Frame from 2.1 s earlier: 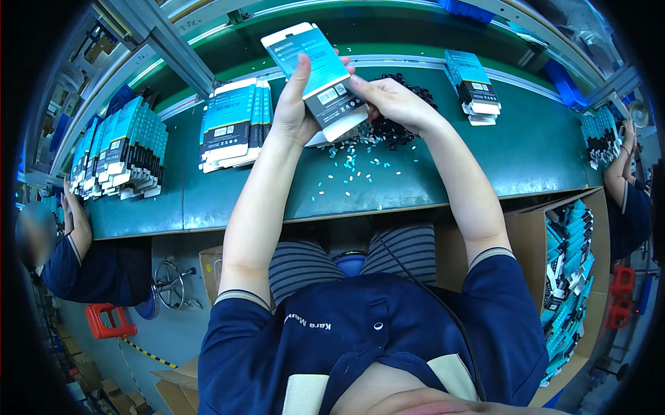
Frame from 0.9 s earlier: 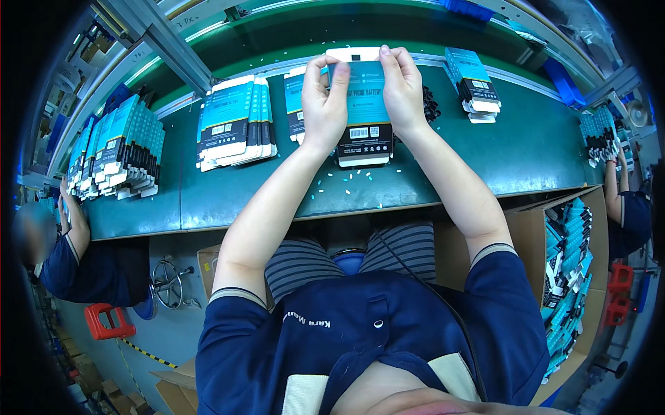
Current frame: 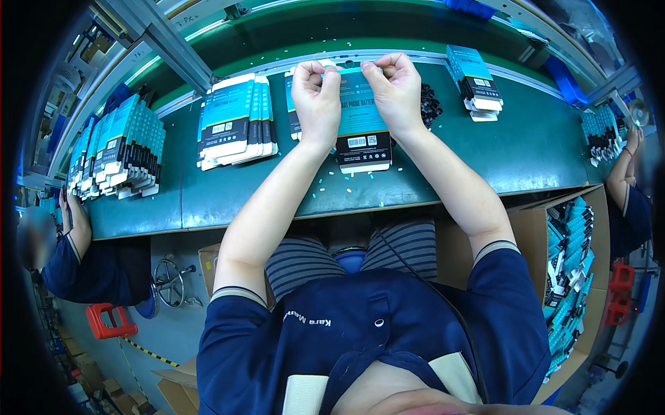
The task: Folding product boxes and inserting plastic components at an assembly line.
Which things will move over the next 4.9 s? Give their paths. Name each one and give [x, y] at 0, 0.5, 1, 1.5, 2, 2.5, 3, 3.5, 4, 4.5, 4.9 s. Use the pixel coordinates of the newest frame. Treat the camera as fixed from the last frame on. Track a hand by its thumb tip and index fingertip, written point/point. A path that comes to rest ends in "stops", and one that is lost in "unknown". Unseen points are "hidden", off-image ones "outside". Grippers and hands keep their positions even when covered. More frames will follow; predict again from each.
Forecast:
teal and black product box: [362, 116] [382, 57] [470, 72] [477, 70] stops
teal and black product box: [296, 105] [296, 105] [296, 105] [310, 95] [339, 89] [371, 111] [369, 116] [368, 119] [364, 101] [375, 131] [371, 141]
small black plastic clip: hidden hidden hidden [403, 70] [384, 53] [378, 61] [377, 60] [379, 66] hidden hidden hidden
left hand: [336, 65]/[326, 70] [285, 50]/[279, 58] [326, 85]/[287, 64] [324, 88]/[285, 61] [332, 71]/[333, 66] [363, 85]/[361, 74] [365, 77]/[368, 71] [367, 81]/[374, 72] [375, 78]/[379, 65] [371, 88]/[376, 86] [364, 85]/[369, 83]
right hand: [364, 63]/[374, 63] [402, 51]/[397, 42] [460, 48]/[473, 42] [403, 73]/[410, 69] [387, 57]/[383, 49] [377, 67]/[372, 56] [380, 65]/[378, 54] [377, 71]/[381, 61] [386, 65]/[377, 48] [380, 81]/[374, 72] [376, 84]/[369, 74]

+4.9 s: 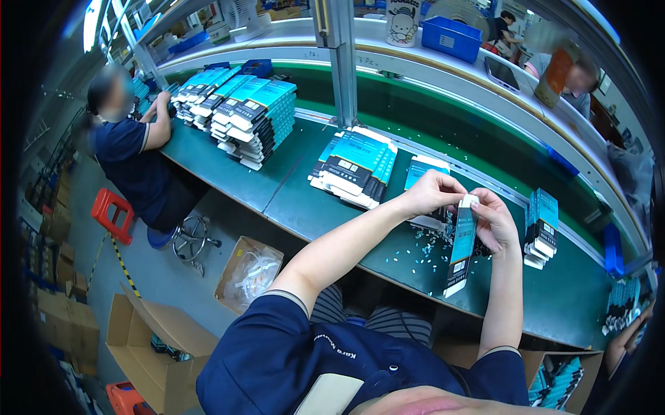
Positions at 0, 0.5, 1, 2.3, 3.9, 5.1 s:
teal and black product box: [461, 245] [455, 240] [478, 210] [477, 179] [480, 225] [530, 213]
stack of teal product boxes: [541, 229] [541, 229] [541, 229] [541, 229] [541, 229] [525, 221]
left hand: [464, 199]/[468, 200] [461, 204]/[453, 197] [478, 186]/[479, 187] [463, 145]/[477, 155] [490, 179]/[478, 180] [477, 165]/[473, 172]
right hand: [474, 204]/[472, 194] [470, 201]/[468, 192] [505, 183]/[503, 172] [488, 188]/[473, 199] [500, 180]/[502, 188] [528, 210]/[529, 212]

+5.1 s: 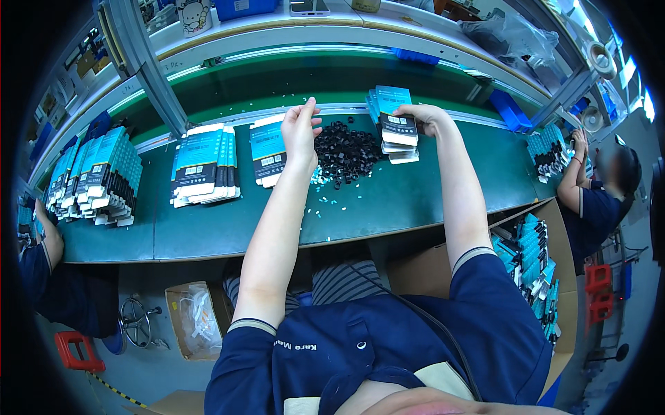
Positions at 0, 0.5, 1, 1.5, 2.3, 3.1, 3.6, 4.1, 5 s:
teal and black product box: [396, 115] [376, 112] [509, 143] [537, 273] hidden hidden hidden hidden hidden
stack of teal product boxes: [394, 124] [379, 119] [504, 143] [533, 276] hidden hidden hidden hidden hidden
white cartoon-print water bottle: [193, 15] [193, 15] [193, 15] [193, 15] [193, 15] [190, 1] [274, 67] [390, 160] [408, 238]
left hand: [310, 99]/[311, 108] [312, 100]/[312, 108] [306, 100]/[308, 106] [313, 101]/[314, 111] [313, 96]/[317, 103] outside [254, 15]/outside [164, 304]/[365, 11] [395, 214]/[367, 177]
right hand: [393, 113]/[395, 115] [371, 113]/[374, 113] [511, 144]/[514, 132] [532, 274]/[556, 266] [424, 108]/[438, 84] [366, 106]/[372, 100] [369, 105]/[376, 103] [375, 107]/[382, 103] [371, 114]/[377, 113]

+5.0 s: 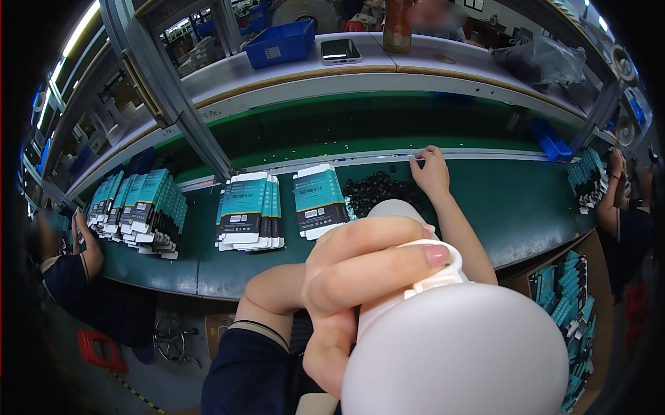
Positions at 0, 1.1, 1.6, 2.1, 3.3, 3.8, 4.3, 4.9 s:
left hand: [404, 326]/[387, 287] [419, 327]/[351, 299] [431, 330]/[342, 312] [445, 333]/[343, 321] [472, 331]/[367, 346] [464, 326]/[352, 341] [456, 335]/[358, 325] [454, 332]/[388, 261]

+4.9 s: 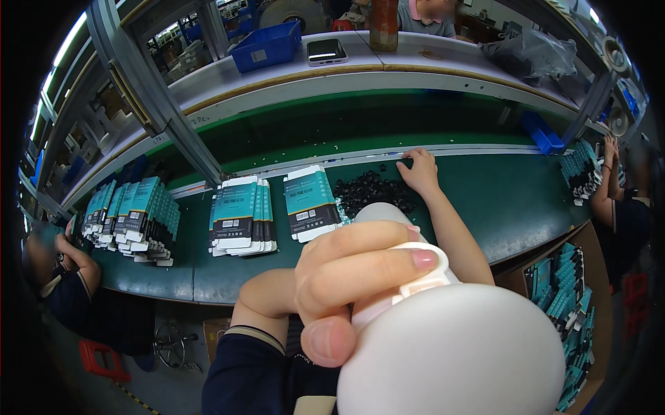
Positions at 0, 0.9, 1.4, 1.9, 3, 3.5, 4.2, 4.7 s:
white cartoon-print water bottle: [429, 316] [461, 314] [363, 247] [191, 100] hidden hidden hidden hidden
left hand: [441, 338]/[363, 276] [446, 308]/[321, 179] [226, 237]/[245, 95] [136, 84]/[96, 118] [241, 82]/[191, 62] [268, 245]/[243, 221] [275, 246]/[242, 224] [273, 253]/[254, 228]

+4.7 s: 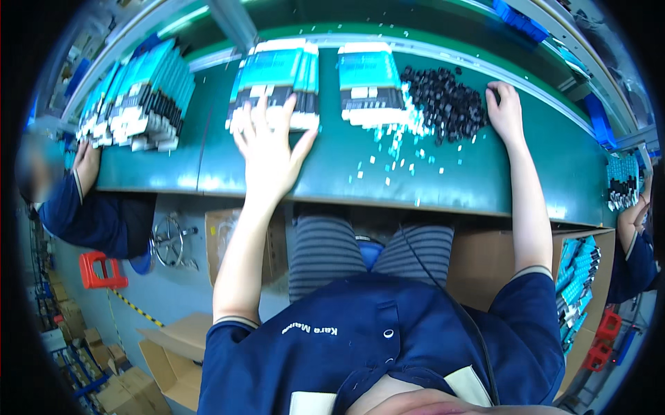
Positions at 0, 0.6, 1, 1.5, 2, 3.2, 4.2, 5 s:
teal and black product box: [370, 82] [370, 82] [370, 82] [370, 82] [370, 82] [372, 83] [429, 106] [425, 118]
small black plastic clip: hidden hidden hidden hidden hidden [460, 84] [448, 50] [432, 67]
left hand: [310, 134]/[292, 99] [307, 157]/[290, 126] [313, 168]/[299, 137] [307, 174]/[293, 146] [306, 171]/[292, 140] [376, 82]/[339, 38] [425, 75]/[422, 69] [430, 90]/[430, 71]
right hand: [490, 92]/[493, 87] [489, 105]/[490, 97] outside [498, 140]/[508, 127] [501, 139]/[511, 125] [458, 86]/[467, 90] [449, 59]/[447, 45] [435, 68]/[448, 61]

